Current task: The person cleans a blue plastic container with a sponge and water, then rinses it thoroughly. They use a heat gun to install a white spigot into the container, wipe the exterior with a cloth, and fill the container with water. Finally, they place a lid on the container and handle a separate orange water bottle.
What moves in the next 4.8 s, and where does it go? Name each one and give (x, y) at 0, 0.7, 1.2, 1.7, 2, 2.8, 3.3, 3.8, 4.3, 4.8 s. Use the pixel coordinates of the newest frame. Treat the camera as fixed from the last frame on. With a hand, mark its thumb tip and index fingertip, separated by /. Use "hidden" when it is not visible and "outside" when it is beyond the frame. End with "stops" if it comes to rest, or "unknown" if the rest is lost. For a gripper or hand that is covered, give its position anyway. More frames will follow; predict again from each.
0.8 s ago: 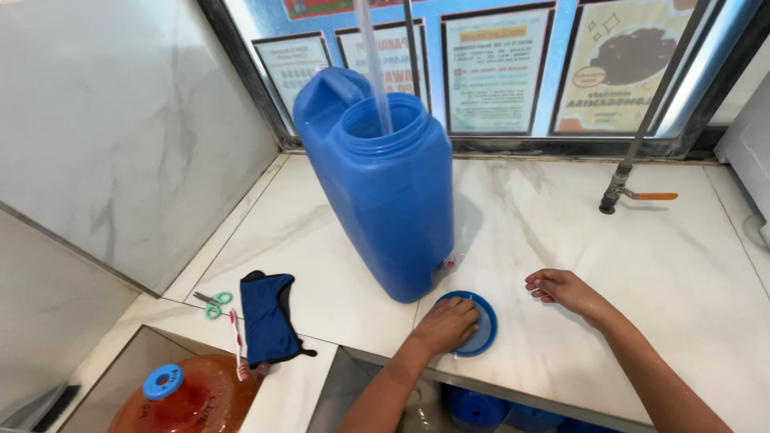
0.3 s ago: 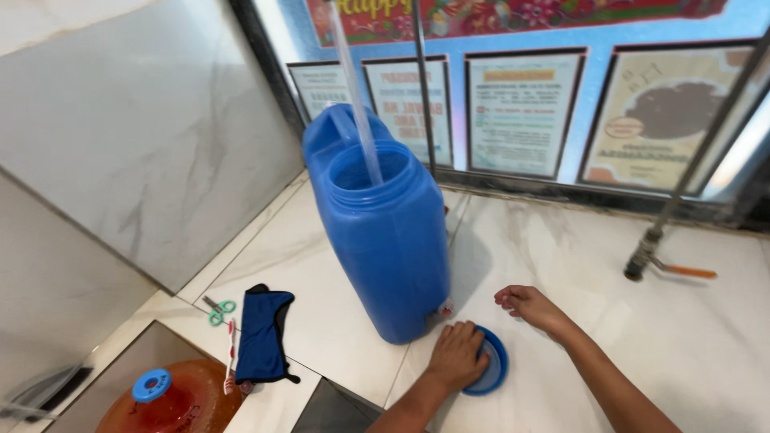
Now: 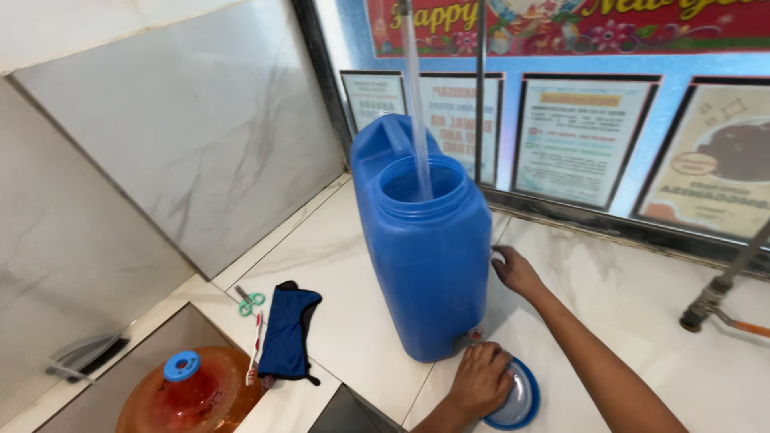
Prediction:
translucent white inner lid: (513, 396) (309, 336) (314, 184) (353, 147) (359, 146) (361, 142) (296, 184) (87, 296) (85, 336) (74, 341)
left hand: (510, 375)/(507, 360) (306, 337)/(308, 328) (274, 182)/(304, 166) (341, 153)/(364, 144) (347, 153)/(372, 144) (350, 149)/(391, 167) (265, 199)/(290, 184) (90, 290)/(86, 295) (90, 321)/(89, 317) (70, 330)/(65, 333)
right hand: (491, 259)/(491, 247) (466, 243)/(469, 224) (461, 238)/(462, 212) (491, 252)/(482, 225) (511, 262)/(491, 229) (474, 241)/(479, 207) (514, 252)/(519, 224) (359, 310)/(346, 292) (314, 327)/(300, 315) (313, 327)/(298, 314)

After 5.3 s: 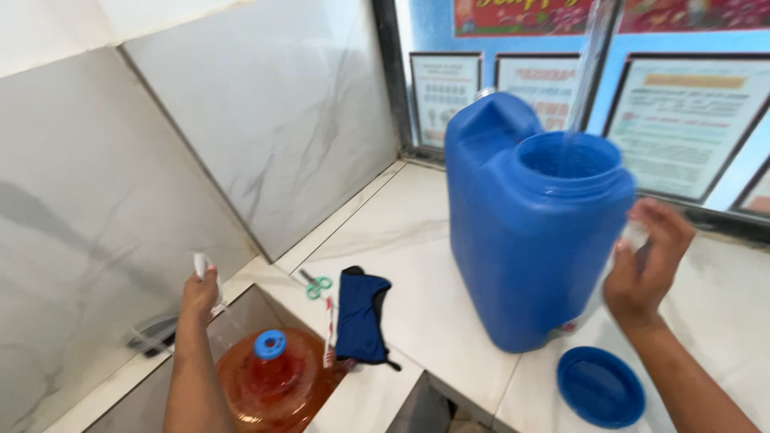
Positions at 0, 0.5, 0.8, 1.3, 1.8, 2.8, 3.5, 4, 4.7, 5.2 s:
translucent white inner lid: (207, 278) (368, 213) (451, 128) (484, 108) (490, 107) (503, 106) (508, 107) (508, 108) (547, 141) (551, 159)
round blue screw cap: (600, 386) (600, 386) (600, 386) (600, 386) (600, 386) (600, 386) (600, 386) (600, 386) (589, 378) (711, 285)
left hand: (216, 262)/(213, 269) (337, 213)/(357, 201) (432, 130)/(439, 121) (480, 125)/(473, 115) (486, 123)/(481, 116) (495, 124)/(495, 115) (499, 125)/(500, 115) (499, 127)/(498, 115) (548, 170)/(557, 141) (566, 187)/(557, 166)
right hand: (611, 243)/(616, 222) (560, 231)/(548, 227) (556, 228)/(552, 221) (539, 236)/(538, 218) (544, 245)/(550, 217) (557, 252)/(564, 230) (566, 262)/(581, 232) (571, 266)/(587, 234) (577, 405)/(567, 397) (672, 260)/(684, 245)

